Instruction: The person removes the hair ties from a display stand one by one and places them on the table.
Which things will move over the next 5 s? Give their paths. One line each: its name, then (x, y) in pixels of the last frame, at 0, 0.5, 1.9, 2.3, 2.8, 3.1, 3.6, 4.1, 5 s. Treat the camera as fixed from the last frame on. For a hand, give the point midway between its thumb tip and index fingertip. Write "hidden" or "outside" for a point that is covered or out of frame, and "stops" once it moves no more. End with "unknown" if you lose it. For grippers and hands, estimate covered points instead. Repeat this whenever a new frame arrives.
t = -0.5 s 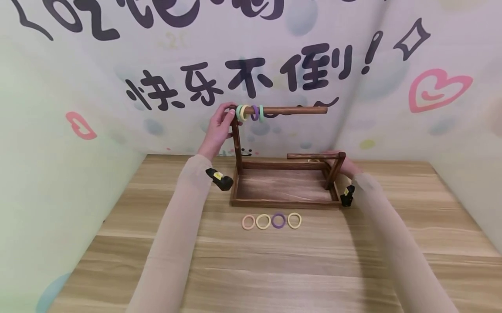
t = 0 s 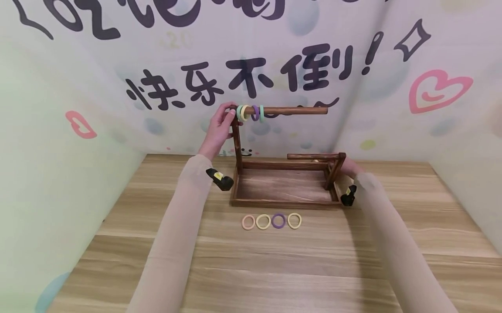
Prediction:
pale yellow hair tie: hidden hidden (346, 168) (345, 178) (326, 201) (322, 205) (313, 217) (312, 219) (308, 222)

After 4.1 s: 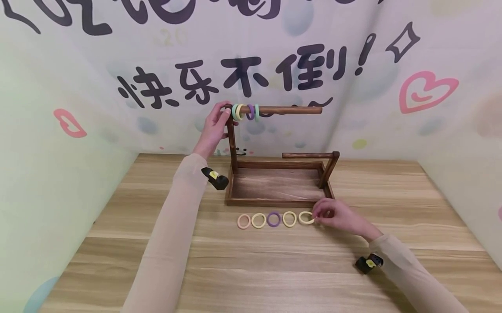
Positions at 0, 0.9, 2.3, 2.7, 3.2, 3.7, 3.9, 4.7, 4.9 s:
right hand: (313, 220) (308, 221) (301, 198) (292, 194) (282, 184) (274, 167) (271, 159) (265, 117) (261, 111)

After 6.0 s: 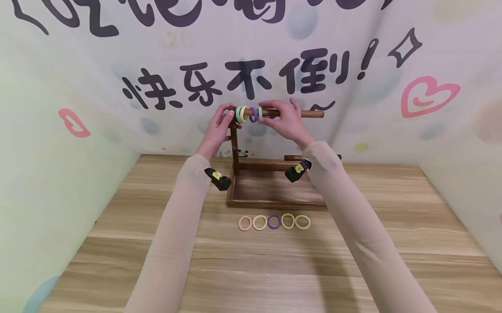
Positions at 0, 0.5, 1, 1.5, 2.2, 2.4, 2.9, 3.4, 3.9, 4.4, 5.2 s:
mint green hair tie: (260, 113) (259, 113) (261, 112) (260, 113) (271, 109) (276, 109) (291, 110) (308, 109) (325, 110) (337, 117) (338, 143)
right hand: (259, 112) (259, 112) (261, 112) (259, 112) (268, 106) (275, 105) (289, 106) (306, 105) (322, 106) (336, 112) (339, 138)

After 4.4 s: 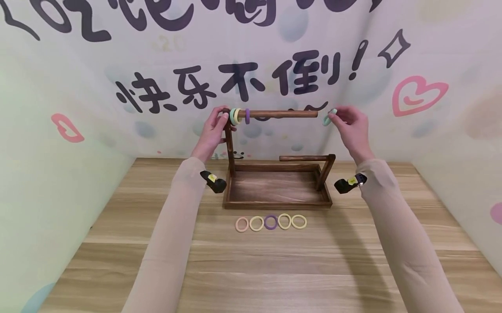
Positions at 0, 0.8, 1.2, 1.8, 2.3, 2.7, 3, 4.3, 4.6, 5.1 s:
mint green hair tie: (329, 117) (332, 143) (330, 151) (326, 177) (320, 201) (317, 214) (315, 218) stops
right hand: (329, 112) (332, 138) (332, 147) (326, 170) (319, 195) (316, 208) (316, 214) (313, 204) (309, 200) (299, 189)

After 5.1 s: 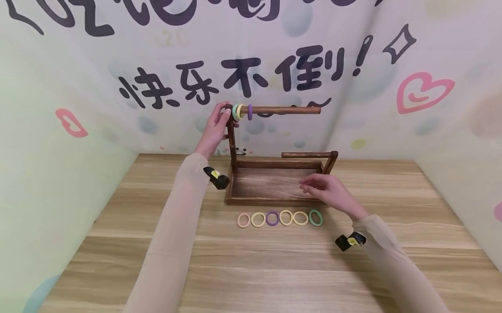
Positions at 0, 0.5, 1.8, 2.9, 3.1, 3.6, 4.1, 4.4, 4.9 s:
purple hair tie: (250, 112) (250, 112) (250, 112) (250, 110) (251, 110) (253, 111) (264, 107) (270, 108) (282, 108)
right hand: (301, 186) (288, 164) (256, 112) (247, 109) (248, 109) (250, 110) (260, 107) (267, 108) (278, 108)

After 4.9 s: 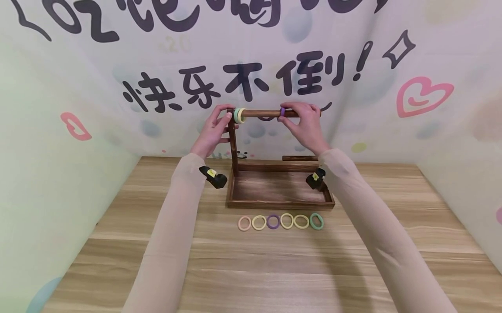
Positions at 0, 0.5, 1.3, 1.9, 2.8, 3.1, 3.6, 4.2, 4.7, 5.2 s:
purple hair tie: (282, 112) (298, 113) (320, 114) (331, 122) (348, 148) (352, 156) (351, 171) (350, 187) (347, 205) (340, 214)
right hand: (279, 112) (294, 113) (316, 113) (330, 119) (347, 147) (352, 155) (351, 170) (349, 187) (346, 204) (339, 215)

